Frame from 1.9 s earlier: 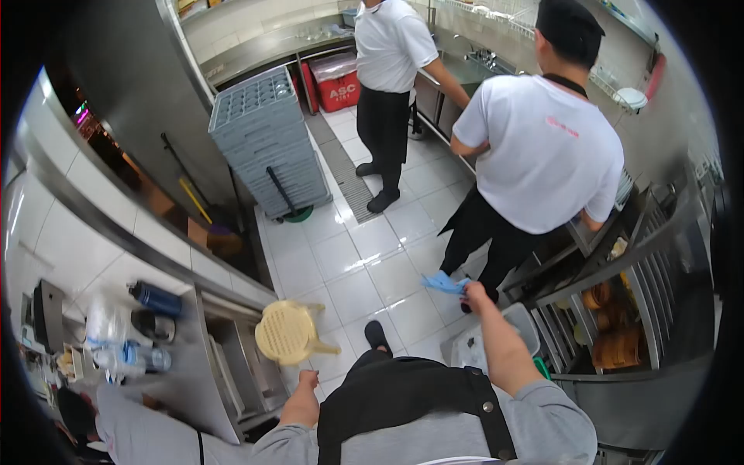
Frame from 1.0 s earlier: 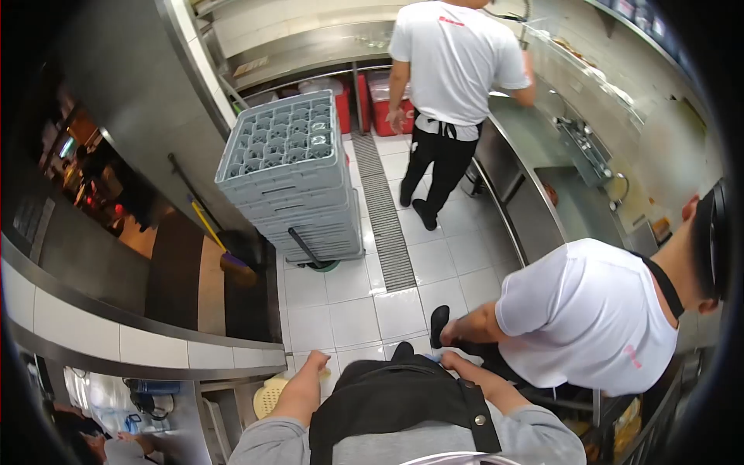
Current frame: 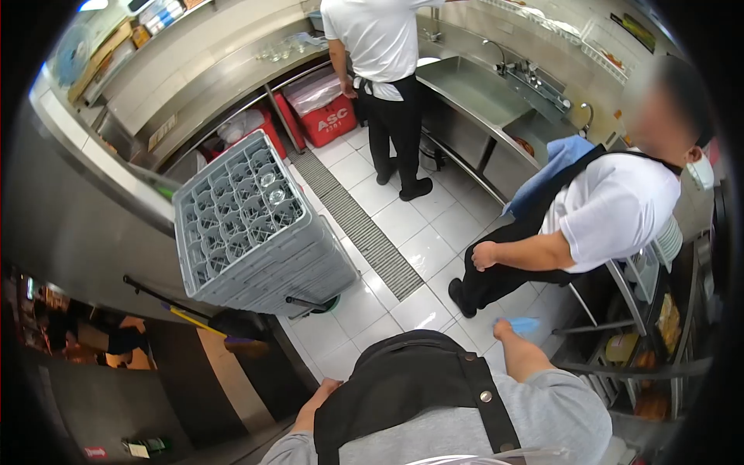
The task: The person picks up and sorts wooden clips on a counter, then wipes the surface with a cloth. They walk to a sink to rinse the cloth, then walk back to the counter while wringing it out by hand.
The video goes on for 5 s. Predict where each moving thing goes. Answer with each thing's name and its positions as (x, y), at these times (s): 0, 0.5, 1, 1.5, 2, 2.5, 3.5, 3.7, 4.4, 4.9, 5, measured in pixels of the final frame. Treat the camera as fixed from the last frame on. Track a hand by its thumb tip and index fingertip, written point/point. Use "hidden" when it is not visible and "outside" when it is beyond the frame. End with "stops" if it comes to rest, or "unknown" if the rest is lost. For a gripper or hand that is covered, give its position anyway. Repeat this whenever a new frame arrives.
small blue cloth: (520, 325) (430, 296) (457, 305) (568, 304) (632, 248) (564, 276) (591, 170) (580, 168) (563, 166) (559, 171) (555, 172)
left hand: (342, 382)/(338, 386) (360, 315)/(360, 313) (451, 300)/(455, 291) (560, 305)/(553, 305) (618, 257)/(613, 242) (569, 275)/(561, 270) (594, 168)/(590, 158) (577, 155)/(572, 144) (563, 165)/(564, 175) (551, 160)/(553, 168) (554, 165)/(557, 172)
right hand: (493, 329)/(494, 328) (451, 309)/(449, 311) (465, 295)/(463, 294) (600, 283)/(593, 281) (660, 239)/(654, 236) (608, 167)/(624, 168) (590, 165)/(590, 163) (584, 163)/(585, 161) (574, 152)/(575, 155) (567, 170)/(568, 171) (559, 175)/(558, 177)

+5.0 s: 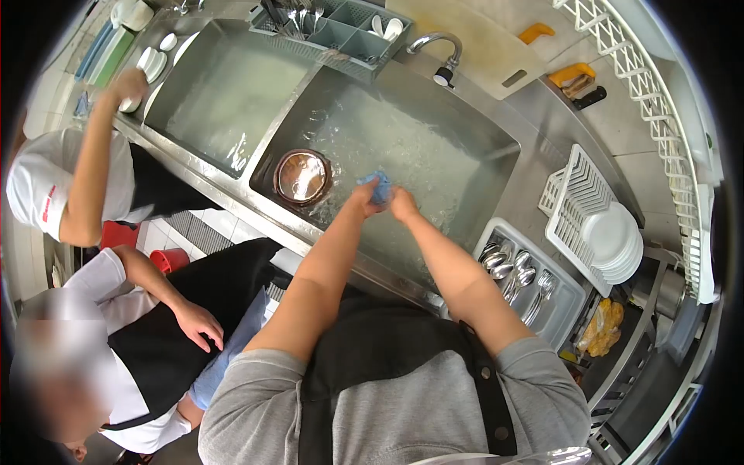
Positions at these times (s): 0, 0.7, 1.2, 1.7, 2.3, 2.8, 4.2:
small blue cloth: (378, 188) (398, 175) (386, 197) (396, 188) (380, 182) (387, 193) (401, 204)
left hand: (373, 177)/(383, 183) (383, 165)/(386, 166) (370, 178)/(371, 181) (405, 161)/(402, 159) (371, 179)/(365, 186) (380, 173)/(397, 178) (407, 179)/(418, 187)
right hand: (385, 192)/(388, 191) (427, 157)/(440, 158) (401, 217)/(404, 196) (411, 196)/(411, 189) (401, 188)/(398, 168) (384, 182)/(387, 186) (396, 176)/(408, 184)

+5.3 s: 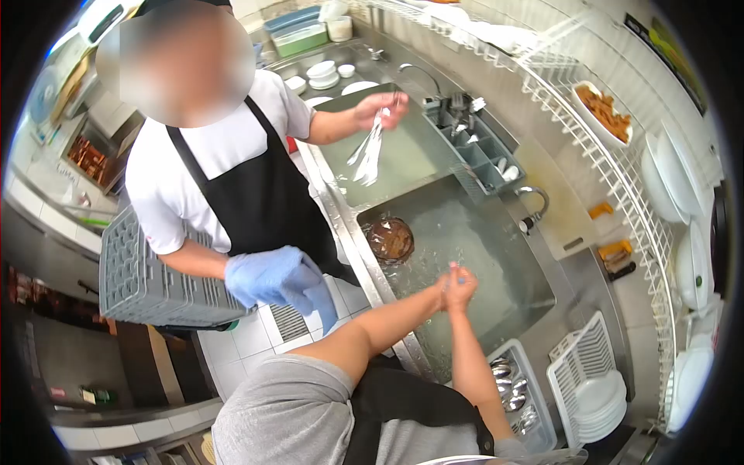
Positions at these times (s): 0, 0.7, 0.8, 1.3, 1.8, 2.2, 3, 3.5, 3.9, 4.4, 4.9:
small blue cloth: (455, 280) (453, 281) (448, 277) (442, 296) (478, 284) (476, 279) (468, 298) (484, 283) (495, 273) (367, 309) (270, 379)
left hand: (464, 272)/(472, 277) (448, 268)/(445, 270) (440, 274)/(435, 267) (441, 288)/(442, 288) (478, 271)/(476, 272) (478, 266)/(487, 272) (479, 343)/(467, 331) (457, 338)/(462, 336) (429, 303)/(446, 299) (345, 358)/(351, 342) (273, 446)/(259, 440)
right hand: (453, 263)/(456, 278) (476, 274)/(483, 281) (467, 280)/(478, 280) (444, 293)/(446, 290) (491, 270)/(482, 272) (474, 267)/(472, 265) (457, 282)/(452, 287) (440, 290)/(437, 292) (486, 267)/(490, 266) (387, 305)/(369, 284) (259, 367)/(254, 374)

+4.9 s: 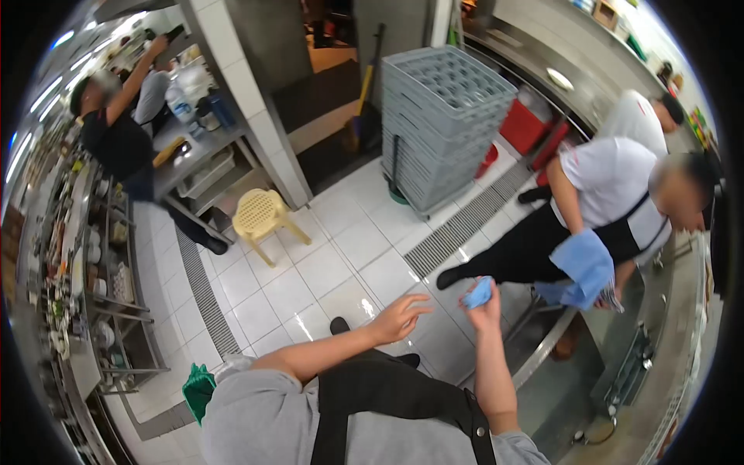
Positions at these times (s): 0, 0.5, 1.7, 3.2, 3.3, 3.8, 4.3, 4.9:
small blue cloth: (479, 293) (255, 240) (223, 133) (194, 184) (199, 187) (187, 189) (300, 272) (270, 191)
left hand: (415, 318)/(430, 305) (248, 229)/(262, 222) (192, 133)/(208, 115) (193, 169)/(207, 176) (201, 175)/(213, 180) (173, 187)/(179, 177) (85, 168)/(80, 155) (88, 146)/(89, 148)
right hand: (491, 280)/(478, 276) (235, 193)/(247, 175) (222, 124)/(215, 127) (192, 178)/(198, 176) (191, 188)/(197, 186) (196, 181)/(198, 177) (292, 267)/(301, 267) (271, 196)/(275, 198)

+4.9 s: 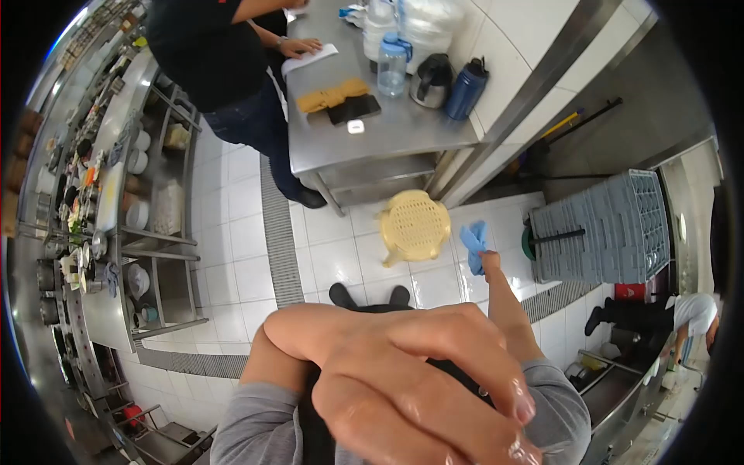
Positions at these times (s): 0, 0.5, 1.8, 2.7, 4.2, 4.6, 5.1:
small blue cloth: (474, 245) (345, 278) (158, 215) (179, 166) (162, 186) (193, 193) (247, 218)
left hand: outside/(444, 451) (172, 371)/(117, 302) (152, 215)/(163, 201) (168, 161)/(185, 167) (168, 170)/(176, 181) (210, 191)/(215, 199) (256, 215)/(247, 211)
right hand: (476, 255)/(477, 257) (338, 255)/(344, 253) (137, 222)/(144, 206) (192, 146)/(194, 150) (151, 183)/(161, 172) (175, 196)/(194, 184) (261, 326)/(276, 326)

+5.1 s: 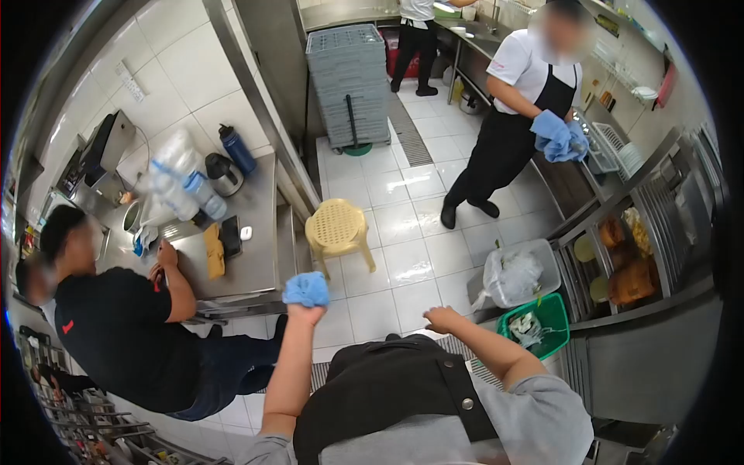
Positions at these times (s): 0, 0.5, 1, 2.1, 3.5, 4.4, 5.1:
small blue cloth: (306, 291) (305, 237) (284, 217) (286, 178) (366, 122) (380, 128) (386, 129)
left hand: (304, 276)/(300, 290) (293, 225)/(300, 222) (276, 205)/(286, 206) (275, 173)/(280, 171) (345, 114)/(360, 116) (355, 120)/(370, 120) (359, 125)/(372, 126)
right hand: (427, 330)/(425, 317) (465, 358)/(465, 358) (417, 252)/(424, 251) (421, 239)/(425, 240) (384, 105)/(373, 110) (397, 117)/(396, 121) (402, 114)/(402, 116)

